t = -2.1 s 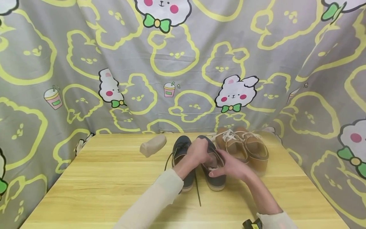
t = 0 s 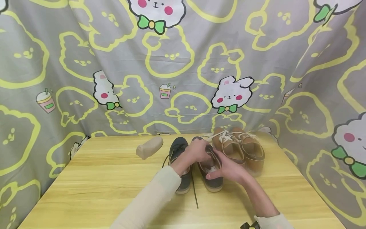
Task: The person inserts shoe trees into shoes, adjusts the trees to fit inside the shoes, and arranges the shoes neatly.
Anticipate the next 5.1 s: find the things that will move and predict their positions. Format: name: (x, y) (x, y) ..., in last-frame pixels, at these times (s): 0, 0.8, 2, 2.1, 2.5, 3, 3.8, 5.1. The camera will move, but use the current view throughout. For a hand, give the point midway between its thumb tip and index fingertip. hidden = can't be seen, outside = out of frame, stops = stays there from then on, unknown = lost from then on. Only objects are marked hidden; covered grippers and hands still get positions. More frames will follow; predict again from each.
left hand: (209, 156) (209, 156) (206, 154) (205, 154) (206, 152) (207, 151) (206, 151) (172, 142)

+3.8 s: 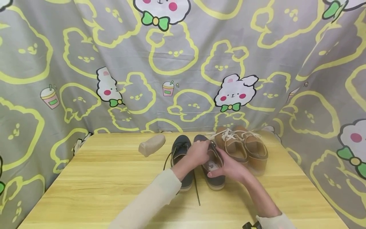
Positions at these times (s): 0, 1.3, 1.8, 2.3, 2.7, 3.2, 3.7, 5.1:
beige shoe tree: (152, 145) (152, 145) (152, 145) (152, 145) (152, 145) (152, 145) (152, 145) (157, 130)
left hand: (209, 150) (175, 140) (151, 135) (144, 137) (140, 140) (142, 145) (143, 147) (151, 132)

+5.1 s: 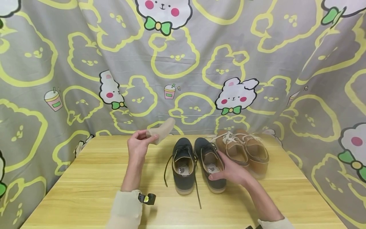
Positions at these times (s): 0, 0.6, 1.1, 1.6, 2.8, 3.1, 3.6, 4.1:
beige shoe tree: (161, 131) (160, 135) (159, 136) (158, 135) (160, 141) (158, 143) (160, 152) (167, 164)
left hand: (153, 134) (154, 139) (152, 140) (152, 139) (154, 141) (152, 143) (155, 147) (163, 156)

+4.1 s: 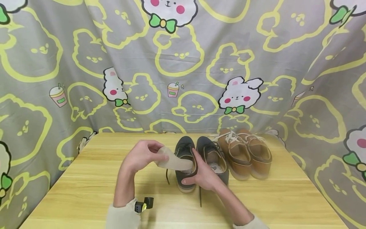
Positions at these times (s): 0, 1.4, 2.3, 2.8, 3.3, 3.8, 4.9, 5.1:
beige shoe tree: (174, 162) (183, 162) stops
left hand: (166, 154) (182, 160) (187, 160) (189, 158) (184, 154) stops

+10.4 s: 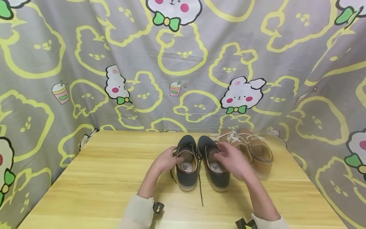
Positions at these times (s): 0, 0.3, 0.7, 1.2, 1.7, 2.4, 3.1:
black lace-up shoe: (214, 163) (214, 164) (214, 163) (210, 163) (210, 162) (213, 154) (212, 153)
black lace-up shoe: (187, 163) (187, 163) (187, 163) (189, 163) (191, 161) (195, 154) (194, 153)
left hand: (181, 153) (181, 161) (181, 162) (182, 162) (184, 159) (189, 152) (187, 149)
right hand: (216, 149) (222, 152) (222, 161) (219, 164) (220, 160) (222, 155) (222, 149)

